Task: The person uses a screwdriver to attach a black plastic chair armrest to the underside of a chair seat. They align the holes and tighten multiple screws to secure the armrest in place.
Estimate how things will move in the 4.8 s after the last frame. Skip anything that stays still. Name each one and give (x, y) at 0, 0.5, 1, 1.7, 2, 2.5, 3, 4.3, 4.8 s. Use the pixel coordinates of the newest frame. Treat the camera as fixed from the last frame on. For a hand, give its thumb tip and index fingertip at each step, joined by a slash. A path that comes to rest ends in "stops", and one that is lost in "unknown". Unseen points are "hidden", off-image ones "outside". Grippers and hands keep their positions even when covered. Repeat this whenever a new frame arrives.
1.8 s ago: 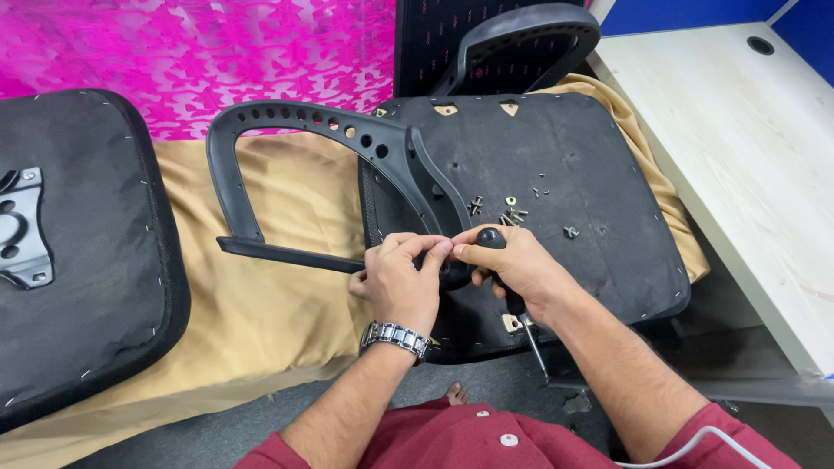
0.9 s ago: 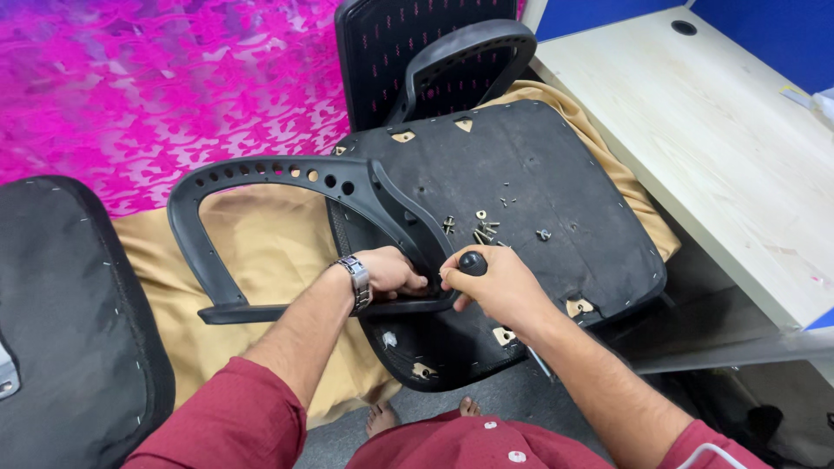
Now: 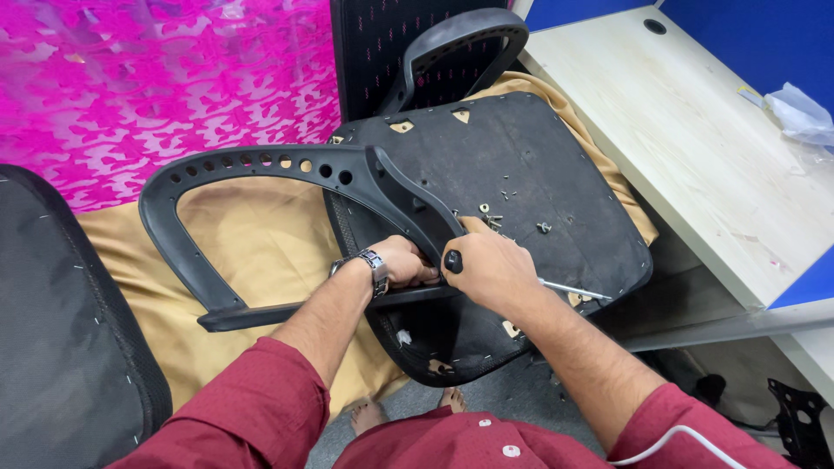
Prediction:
black-handled screwdriver: (524, 279) (523, 261) (521, 274) (519, 265) (511, 237) (502, 243) (503, 243) (499, 243) (481, 239)
black plastic perforated armrest: (361, 184) (351, 192) stops
right hand: (449, 271)/(446, 266) (445, 273)/(443, 267) (443, 273)/(441, 253) (510, 204)/(514, 189) (532, 208)/(544, 170) (511, 228)/(524, 192) (516, 224)/(529, 191) (507, 241)/(514, 191) (474, 251)/(474, 222)

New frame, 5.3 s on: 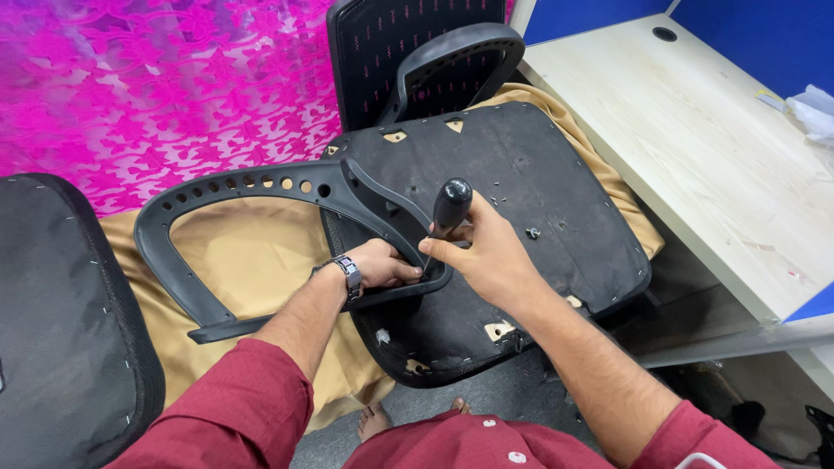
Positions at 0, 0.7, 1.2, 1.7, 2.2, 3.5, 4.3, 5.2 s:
black-handled screwdriver: (440, 232) (445, 230) (436, 225) (444, 228) (445, 233) (441, 234) (444, 240) (457, 228)
right hand: (427, 246)/(438, 220) (427, 245)/(438, 227) (427, 243)/(420, 215) (429, 247)/(437, 230) (426, 245)/(432, 226) (429, 255)/(423, 240) (430, 262)/(432, 241) (438, 254)/(455, 246)

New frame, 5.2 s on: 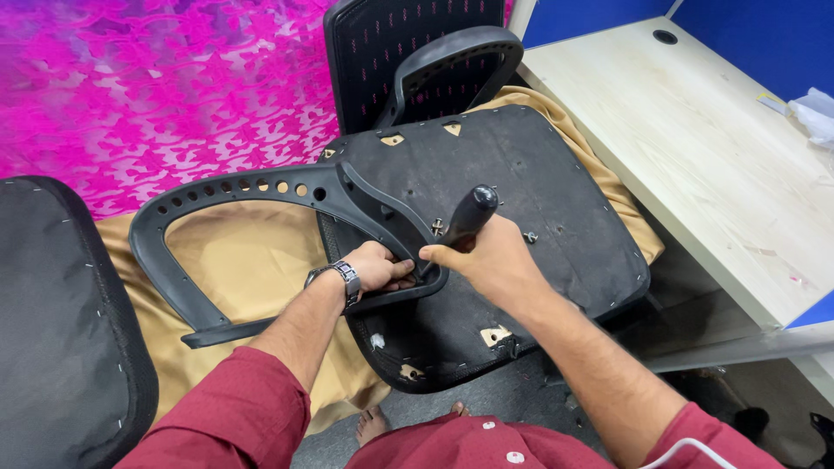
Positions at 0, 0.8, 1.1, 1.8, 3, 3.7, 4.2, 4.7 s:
right hand: (435, 259)/(453, 252) (420, 266)/(443, 245) (426, 266)/(431, 248) (426, 253)/(421, 239) (431, 256)/(438, 233) (419, 262)/(415, 240) (425, 258)/(423, 243) (420, 261)/(438, 243)

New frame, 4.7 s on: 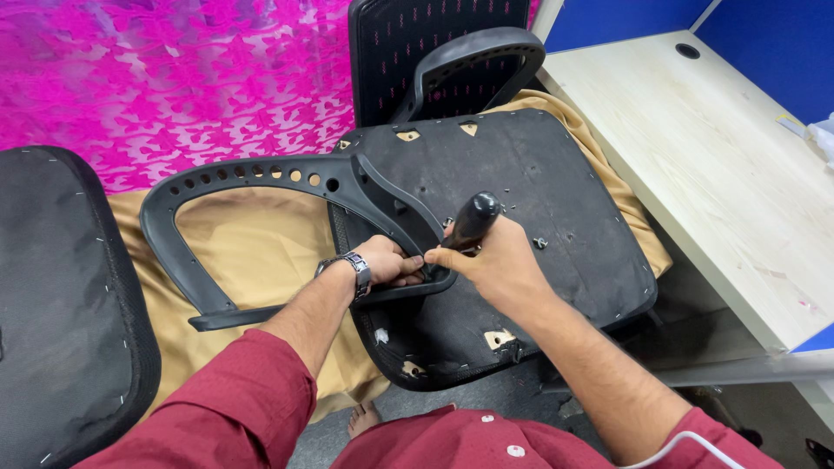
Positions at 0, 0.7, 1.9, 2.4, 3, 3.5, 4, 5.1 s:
right hand: (435, 256)/(453, 240) (427, 266)/(423, 253) (445, 240)/(445, 219) (440, 254)/(444, 236) (443, 256)/(460, 236) (442, 256)/(430, 238) (446, 245)/(443, 232) (444, 248)/(447, 223)

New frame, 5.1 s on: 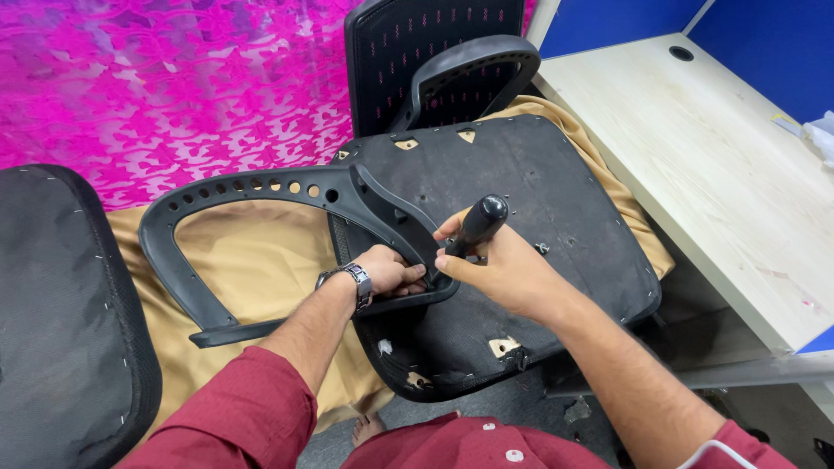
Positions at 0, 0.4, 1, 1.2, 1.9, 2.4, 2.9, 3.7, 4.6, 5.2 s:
black-handled screwdriver: (463, 242) (461, 240) (463, 241) (464, 239) (462, 243) (462, 246) (454, 250) (477, 230) (509, 257) (460, 235)
black plastic perforated armrest: (347, 202) (347, 202) (346, 202) (346, 201) (346, 205) (346, 203) (345, 203) (345, 203) (352, 214) (368, 230)
left hand: (424, 268)/(424, 278) (426, 268)/(426, 276) (423, 269)/(422, 278) (423, 267)/(426, 274) (424, 269)/(424, 280) (423, 269)/(423, 280) (422, 268)/(423, 276) (423, 267)/(426, 273) (398, 261)/(399, 267) (386, 302)/(386, 297)
right hand: (440, 261)/(442, 236) (441, 261)/(443, 234) (439, 265)/(440, 250) (436, 260)/(441, 232) (439, 265)/(457, 246) (442, 264)/(451, 241) (433, 267)/(436, 244) (453, 223)/(470, 235) (484, 258)/(489, 268) (443, 244)/(460, 245)

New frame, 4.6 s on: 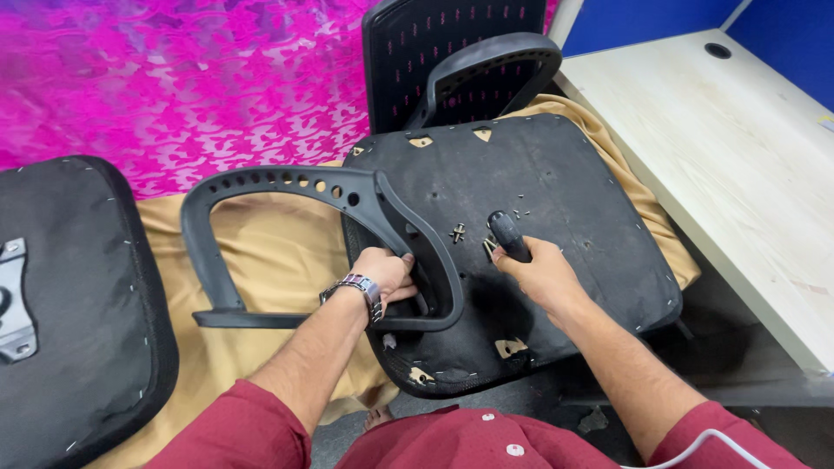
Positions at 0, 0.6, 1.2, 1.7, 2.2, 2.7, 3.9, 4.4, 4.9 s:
black-handled screwdriver: (520, 255) (472, 232) (429, 256) (419, 273) (416, 269) (413, 266) (432, 264) stops
black plastic perforated armrest: (366, 208) (381, 225) (387, 223) (382, 225) (381, 227) (377, 227) (388, 229) stops
small metal screw: hidden (447, 236) hidden hidden hidden (392, 279) (400, 292) stops
left hand: (410, 256)/(411, 262) (396, 296)/(397, 291) (394, 291)/(398, 292) (393, 289)/(398, 286) (394, 291)/(398, 287) (390, 289)/(398, 284) (394, 289)/(400, 290) stops
right hand: (494, 255)/(500, 265) (454, 240)/(472, 242) (399, 274)/(418, 268) (398, 291)/(390, 274) (394, 289)/(405, 267) (383, 280)/(396, 263) (411, 263)/(414, 265) (415, 268)/(418, 264) (420, 263)/(421, 266)

